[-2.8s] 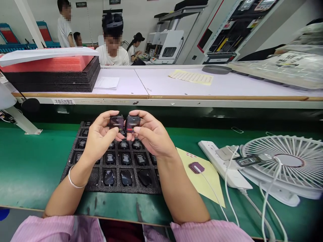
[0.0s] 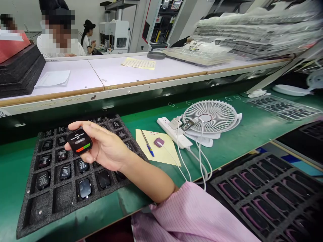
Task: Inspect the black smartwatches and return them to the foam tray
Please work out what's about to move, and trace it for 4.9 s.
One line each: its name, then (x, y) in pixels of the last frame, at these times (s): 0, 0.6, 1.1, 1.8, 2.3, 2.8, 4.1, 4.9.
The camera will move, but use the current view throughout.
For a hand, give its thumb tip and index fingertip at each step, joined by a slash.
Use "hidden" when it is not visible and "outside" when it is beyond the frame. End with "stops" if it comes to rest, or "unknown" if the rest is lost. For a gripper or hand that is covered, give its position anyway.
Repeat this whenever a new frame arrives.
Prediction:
black smartwatch: hidden hidden (51, 132) (64, 133) (63, 134) (66, 135) (69, 133) (70, 135)
black smartwatch: (80, 141) (81, 140) (85, 130) stops
right hand: (77, 125)/(67, 128) (78, 124)/(68, 126) (84, 129)/(79, 119) (83, 142)/(78, 120) (82, 142)/(77, 120) (85, 139)/(78, 120) (82, 138)/(78, 120) (78, 136)/(78, 121)

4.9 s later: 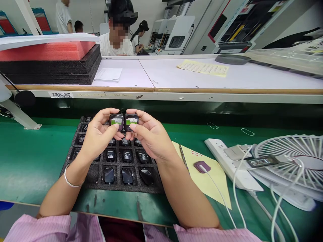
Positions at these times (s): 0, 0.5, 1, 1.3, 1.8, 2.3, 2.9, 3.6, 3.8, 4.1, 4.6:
left hand: (121, 126)/(117, 112) (121, 127)/(117, 111) (121, 123)/(117, 115) (120, 128)/(116, 112) (120, 124)/(116, 116) (119, 127)/(117, 114) (122, 128)/(116, 114) (121, 131)/(118, 114) (123, 125)/(117, 117) (123, 128)/(118, 115) (123, 122)/(118, 118)
right hand: (126, 124)/(125, 112) (129, 130)/(126, 113) (124, 124)/(124, 116) (124, 129)/(124, 114) (125, 125)/(124, 115) (130, 117)/(125, 115) (123, 130)/(125, 115) (124, 131)/(127, 114) (125, 125)/(126, 117) (122, 128)/(127, 116) (126, 120)/(126, 118)

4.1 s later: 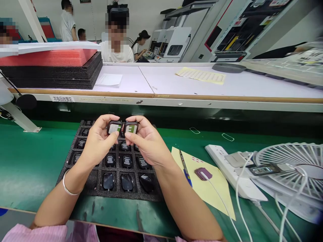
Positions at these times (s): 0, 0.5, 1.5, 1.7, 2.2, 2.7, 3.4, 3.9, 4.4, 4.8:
left hand: (123, 133)/(118, 120) (123, 127)/(118, 123) (122, 130)/(117, 117) (121, 131)/(115, 113) (122, 130)/(115, 116) (119, 132)/(116, 113) (120, 132)/(116, 110) (119, 123)/(116, 117) (116, 119)/(114, 120) (113, 121)/(115, 119)
right hand: (123, 133)/(127, 121) (127, 125)/(126, 123) (128, 126)/(125, 119) (125, 132)/(125, 116) (128, 134)/(125, 117) (128, 137)/(126, 116) (131, 132)/(128, 115) (132, 131)/(129, 115) (130, 130)/(129, 117) (133, 122)/(132, 119)

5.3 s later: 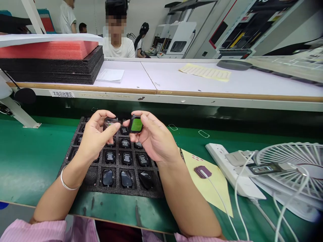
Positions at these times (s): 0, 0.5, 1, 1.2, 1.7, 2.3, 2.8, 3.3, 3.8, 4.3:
black smartwatch: (111, 124) (95, 130) (67, 176) (67, 174) (69, 173) stops
black smartwatch: (136, 124) (131, 120) (113, 146) (109, 158) (110, 157) (104, 167) (106, 168) (108, 166) (106, 167) (103, 166)
left hand: (124, 125)/(112, 117) (105, 141)/(96, 122) (68, 179)/(70, 169) (68, 177)/(71, 165) (66, 174)/(69, 158) (106, 178)/(102, 153) (104, 173)/(106, 153) (109, 175)/(106, 150) (111, 179)/(106, 150) (105, 176)/(103, 151)
right hand: (138, 114)/(133, 114) (133, 119)/(129, 107) (118, 145)/(110, 137) (115, 156)/(105, 148) (116, 158)/(106, 148) (109, 166)/(100, 157) (112, 167)/(103, 158) (112, 164)/(105, 156) (112, 166)/(107, 157) (111, 161)/(103, 156)

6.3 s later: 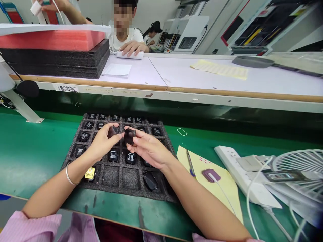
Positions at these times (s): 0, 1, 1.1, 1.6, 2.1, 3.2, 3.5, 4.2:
black smartwatch: (114, 132) (113, 139) (113, 138) (114, 142) (113, 142) (113, 142) (113, 142) (113, 138)
black smartwatch: (130, 136) (127, 141) (128, 141) (131, 144) (131, 144) (132, 146) (132, 146) (131, 139)
left hand: (121, 135)/(119, 127) (120, 140)/(117, 130) (119, 141)/(117, 130) (119, 147)/(118, 133) (118, 146)/(117, 133) (120, 147)/(118, 132) (120, 148)/(118, 132) (123, 141)/(116, 129)
right hand: (130, 139)/(124, 130) (130, 144)/(123, 137) (130, 144)/(123, 135) (135, 147)/(125, 137) (135, 147)/(124, 137) (138, 148)/(124, 138) (138, 149)/(124, 139) (132, 140)/(125, 131)

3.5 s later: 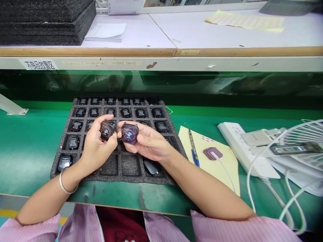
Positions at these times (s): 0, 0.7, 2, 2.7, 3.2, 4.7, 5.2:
black smartwatch: (107, 130) (107, 126) (114, 127) (113, 128) (113, 128) (106, 129) (106, 129)
black smartwatch: (130, 133) (128, 124) (129, 126) (128, 126) (128, 127) (126, 129) (126, 129)
left hand: (115, 136)/(112, 118) (118, 127)/(110, 115) (115, 129)/(112, 119) (117, 132)/(112, 121) (115, 132)/(112, 122) stops
right hand: (137, 137)/(119, 125) (129, 126)/(121, 116) (125, 129)/(124, 118) (127, 132)/(123, 119) (127, 133)/(123, 119) (125, 135)/(120, 121) (125, 135)/(119, 122)

